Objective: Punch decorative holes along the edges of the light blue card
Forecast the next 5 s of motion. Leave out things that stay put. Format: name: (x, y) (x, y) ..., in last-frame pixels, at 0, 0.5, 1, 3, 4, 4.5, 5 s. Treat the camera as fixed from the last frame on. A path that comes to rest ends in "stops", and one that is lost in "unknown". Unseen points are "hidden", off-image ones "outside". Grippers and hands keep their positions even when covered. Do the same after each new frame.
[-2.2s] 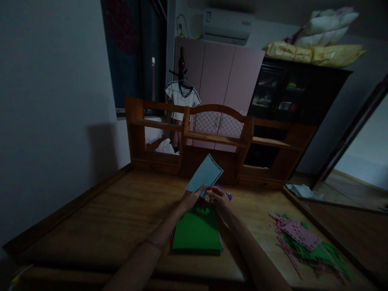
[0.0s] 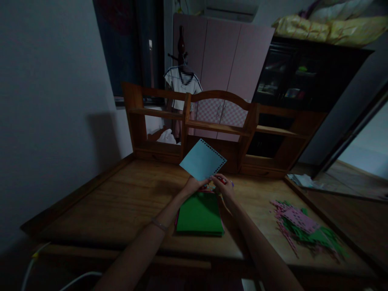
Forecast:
red craft punch: (222, 180) (222, 179) (225, 180) hidden hidden (241, 185) hidden

